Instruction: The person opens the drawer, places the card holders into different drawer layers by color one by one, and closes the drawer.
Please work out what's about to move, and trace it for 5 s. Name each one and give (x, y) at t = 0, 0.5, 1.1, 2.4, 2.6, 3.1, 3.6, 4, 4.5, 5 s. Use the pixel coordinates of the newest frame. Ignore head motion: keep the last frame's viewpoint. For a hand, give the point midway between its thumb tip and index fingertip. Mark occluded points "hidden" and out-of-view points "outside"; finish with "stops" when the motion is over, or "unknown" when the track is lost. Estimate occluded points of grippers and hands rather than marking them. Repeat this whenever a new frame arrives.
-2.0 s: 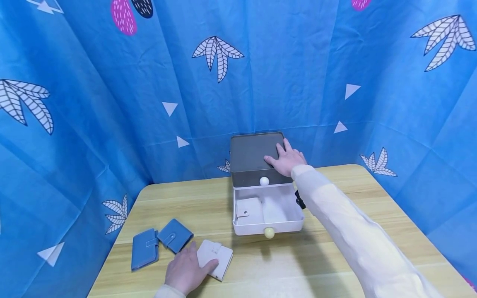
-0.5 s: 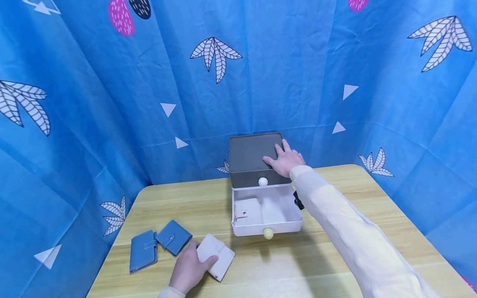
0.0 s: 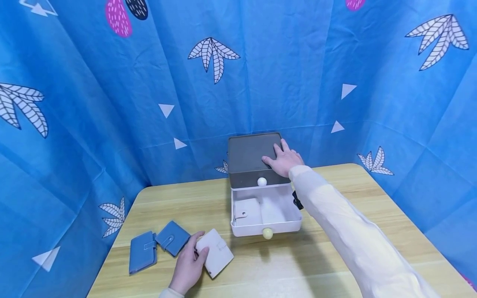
white card holder: (214, 252) (213, 250) (214, 250) (209, 243) (206, 239) (199, 232) (199, 228) (204, 223) (213, 218) (228, 212)
left hand: (202, 241) (208, 245) (210, 247) (204, 241) (201, 237) (194, 231) (194, 226) (199, 222) (208, 217) (222, 210)

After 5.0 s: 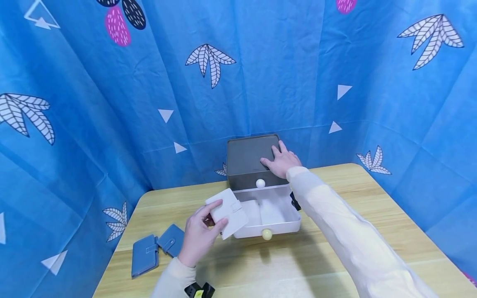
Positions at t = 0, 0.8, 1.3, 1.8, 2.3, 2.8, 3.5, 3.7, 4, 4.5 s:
white card holder: (227, 213) (241, 209) (248, 209) (257, 210) (266, 211) (273, 211) stops
left hand: (222, 211) (234, 204) (243, 203) (253, 201) (263, 203) (271, 205) (276, 207) stops

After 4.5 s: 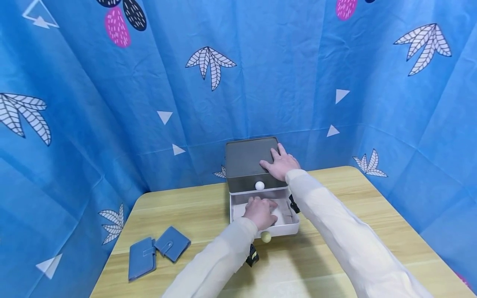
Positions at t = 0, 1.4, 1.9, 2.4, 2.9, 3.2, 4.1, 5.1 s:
white drawer with yellow knob: (265, 216) (265, 216) (265, 216) (265, 216) (264, 215) (264, 215) (264, 214) (261, 205)
left hand: (274, 212) (259, 217) (257, 233) (260, 245) (267, 241) (267, 241) (268, 238) (265, 220)

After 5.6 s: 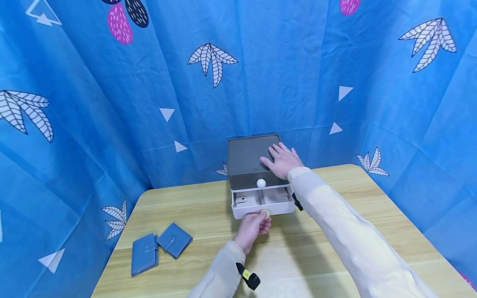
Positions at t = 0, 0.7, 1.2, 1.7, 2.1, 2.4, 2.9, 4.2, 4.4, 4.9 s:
white drawer with yellow knob: (264, 203) (263, 199) (262, 198) (262, 197) stops
left hand: (267, 217) (266, 213) (266, 208) (266, 207) (265, 204) (264, 202) (264, 201) (259, 216) stops
right hand: (263, 153) (258, 157) (255, 161) (255, 162) unknown

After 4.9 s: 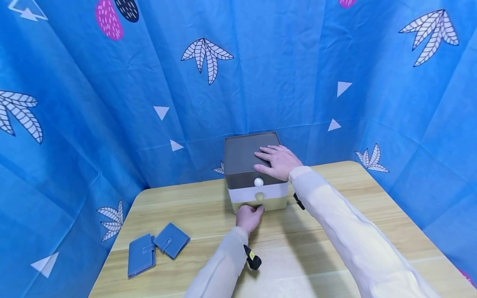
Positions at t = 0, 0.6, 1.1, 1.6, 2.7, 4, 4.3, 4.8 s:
yellow-green drawer with gray knob: (259, 204) (260, 206) (261, 205) (262, 205) (263, 214) (265, 220) stops
left hand: (257, 213) (257, 214) (257, 213) (257, 213) (260, 230) (264, 245) stops

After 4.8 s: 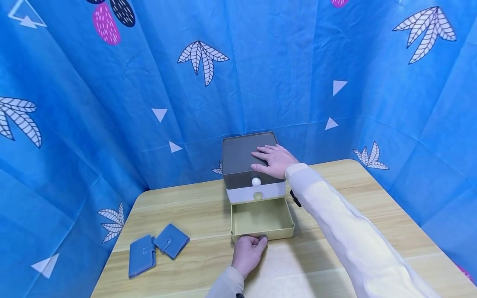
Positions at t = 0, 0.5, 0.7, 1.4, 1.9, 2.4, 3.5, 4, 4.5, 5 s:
small blue card holder with snap: (172, 241) (172, 241) (172, 241) (172, 241) (170, 243) (170, 243) hidden (196, 238) stops
left hand: (262, 247) (258, 250) (250, 254) (176, 236) (170, 236) (170, 240) unknown

